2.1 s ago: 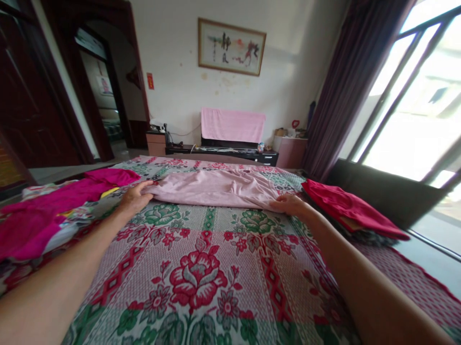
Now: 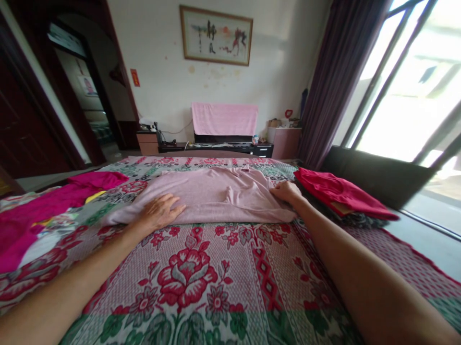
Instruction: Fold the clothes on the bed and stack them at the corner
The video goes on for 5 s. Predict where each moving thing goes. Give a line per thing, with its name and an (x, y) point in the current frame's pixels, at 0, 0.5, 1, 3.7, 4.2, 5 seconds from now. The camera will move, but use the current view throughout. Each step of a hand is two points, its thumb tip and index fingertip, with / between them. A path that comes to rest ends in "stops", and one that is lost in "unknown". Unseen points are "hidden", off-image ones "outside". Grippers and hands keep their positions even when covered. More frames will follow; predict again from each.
right hand: (270, 190)/(275, 195) (276, 187)/(277, 188) (264, 188)/(259, 183) unknown

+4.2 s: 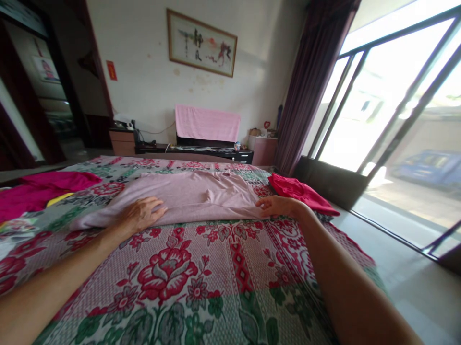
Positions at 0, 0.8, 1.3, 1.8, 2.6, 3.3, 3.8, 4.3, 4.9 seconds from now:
left hand: (166, 208)/(164, 205) (159, 210)/(159, 205) (90, 220)/(82, 223) (98, 208)/(105, 202) (105, 206)/(102, 212) (126, 200)/(126, 194) (118, 194)/(120, 188) (107, 194)/(109, 192) (98, 203)/(103, 203)
right hand: (261, 214)/(254, 208) (212, 201)/(204, 200) stops

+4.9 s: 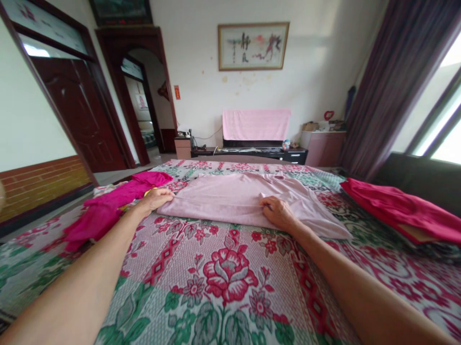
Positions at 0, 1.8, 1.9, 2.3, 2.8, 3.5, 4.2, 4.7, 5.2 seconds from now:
right hand: (266, 209)/(258, 207) (268, 198)/(264, 195) (266, 200)/(260, 197) (258, 207)/(256, 207) (254, 211)/(253, 204) (307, 200)/(300, 195) (275, 195)/(272, 195) (279, 185)/(273, 184) (292, 193)/(286, 189)

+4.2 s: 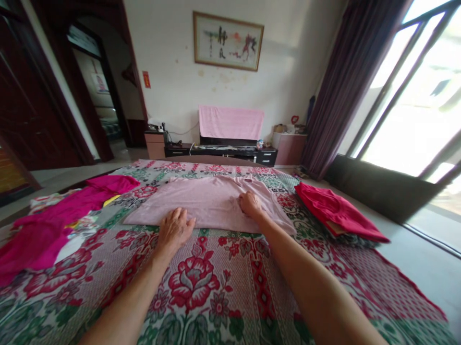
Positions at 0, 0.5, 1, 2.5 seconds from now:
right hand: (242, 198)/(240, 198) (245, 190)/(241, 189) (256, 197)/(252, 193) (268, 211)/(264, 208)

